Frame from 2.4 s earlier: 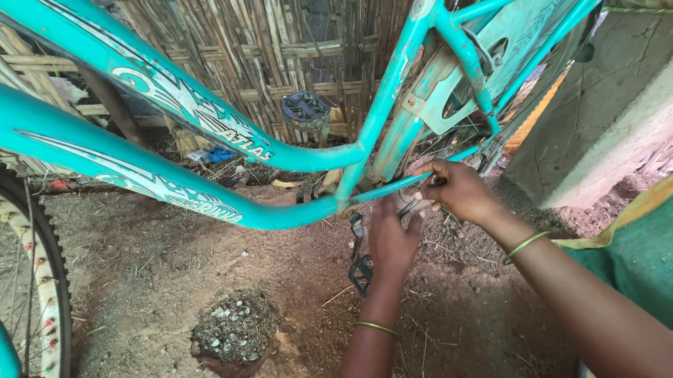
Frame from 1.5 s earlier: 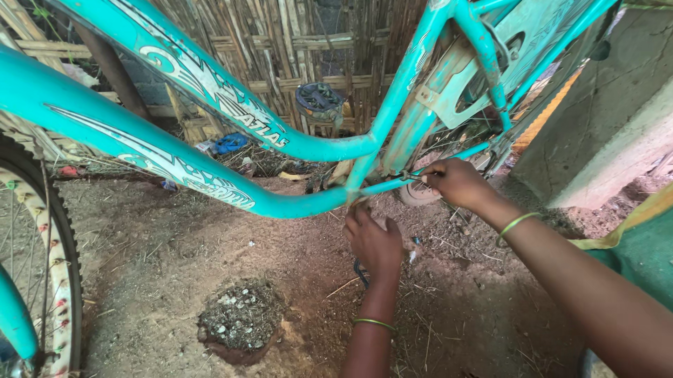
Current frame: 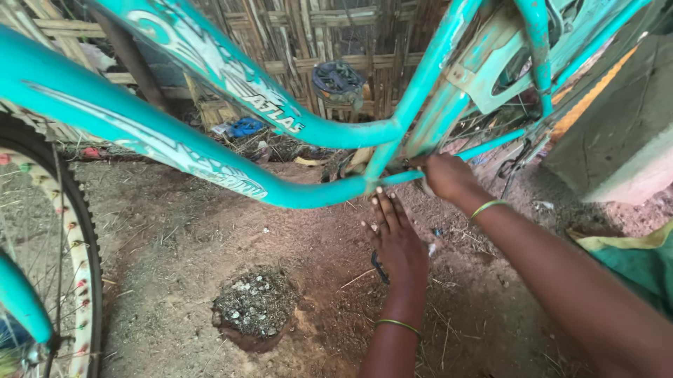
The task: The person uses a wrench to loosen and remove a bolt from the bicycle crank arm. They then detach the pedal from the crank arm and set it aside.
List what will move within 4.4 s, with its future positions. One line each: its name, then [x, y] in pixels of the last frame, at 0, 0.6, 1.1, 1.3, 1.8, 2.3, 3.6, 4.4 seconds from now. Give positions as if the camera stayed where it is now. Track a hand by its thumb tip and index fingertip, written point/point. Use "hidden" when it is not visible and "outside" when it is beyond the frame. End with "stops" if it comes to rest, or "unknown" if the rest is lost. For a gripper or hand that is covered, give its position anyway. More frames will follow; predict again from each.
left hand: [423, 238]/[389, 196] [409, 229]/[389, 193] [422, 238]/[387, 195] [403, 234]/[388, 195] [404, 229]/[388, 192] [416, 236]/[391, 194] [427, 240]/[390, 201] [411, 234]/[393, 195]
right hand: [428, 171]/[409, 164] [425, 159]/[411, 160] [429, 168]/[411, 162] [429, 161]/[405, 161] [418, 160]/[409, 158] [430, 172]/[417, 165] [429, 169]/[413, 164] [431, 173]/[434, 176]

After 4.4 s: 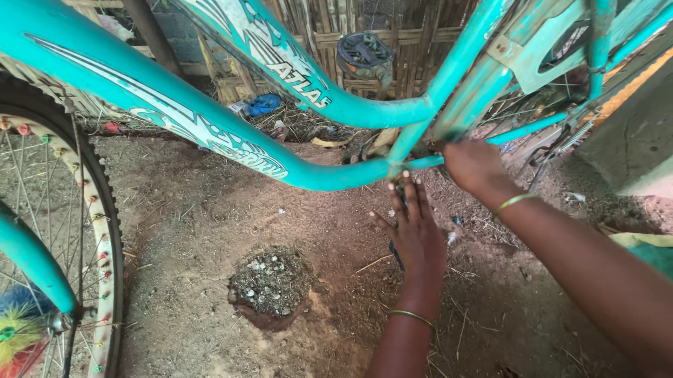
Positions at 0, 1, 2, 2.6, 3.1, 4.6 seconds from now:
small metal wrench: [437, 145] [449, 136] hidden [446, 139] hidden [441, 145]
left hand: [430, 221]/[414, 180] [423, 222]/[411, 178] [430, 218]/[415, 178] [425, 219]/[414, 177] [427, 216]/[414, 178] [431, 224]/[417, 197]
right hand: [455, 158]/[457, 162] [460, 141]/[450, 138] [447, 138]/[451, 141] [464, 145]/[466, 147] [444, 132]/[450, 134] [457, 148]/[446, 143]

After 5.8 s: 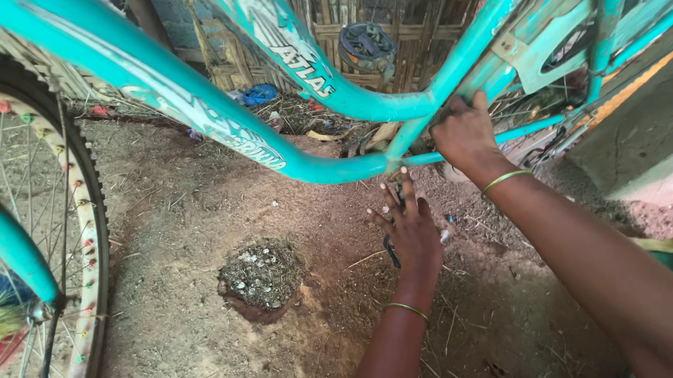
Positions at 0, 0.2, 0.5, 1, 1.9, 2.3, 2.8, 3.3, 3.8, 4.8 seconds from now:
small metal wrench: hidden hidden [437, 147] [439, 147] [442, 147] [440, 146] [437, 144] [452, 153] [461, 166] [493, 208]
left hand: [425, 213]/[419, 205] [425, 214]/[418, 204] [424, 216]/[416, 200] [421, 217]/[417, 209] [424, 218]/[417, 210] [424, 217]/[418, 210] [422, 222]/[417, 216] [430, 227]/[422, 206] [421, 208]/[415, 197] [504, 138]/[453, 178]
right hand: [445, 136]/[449, 139] [441, 137]/[446, 138] [447, 157]/[444, 149] [455, 139]/[458, 139] [455, 152]/[443, 147] [451, 139]/[455, 136] [452, 149]/[444, 145] [462, 161]/[454, 148] [487, 201]/[471, 204] [510, 218]/[484, 241]

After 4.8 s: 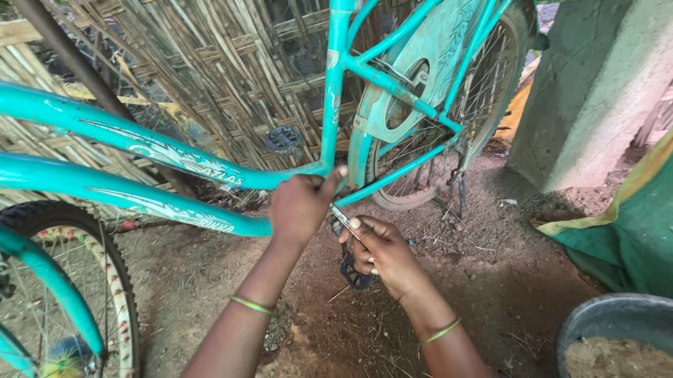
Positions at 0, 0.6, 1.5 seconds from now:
small metal wrench: [343, 219] [366, 198] [365, 198]
left hand: [341, 176]/[324, 206] [342, 161]/[341, 150] [335, 183]/[324, 180]
right hand: [354, 223]/[344, 242] [376, 208]/[360, 222] [373, 210]/[355, 221]

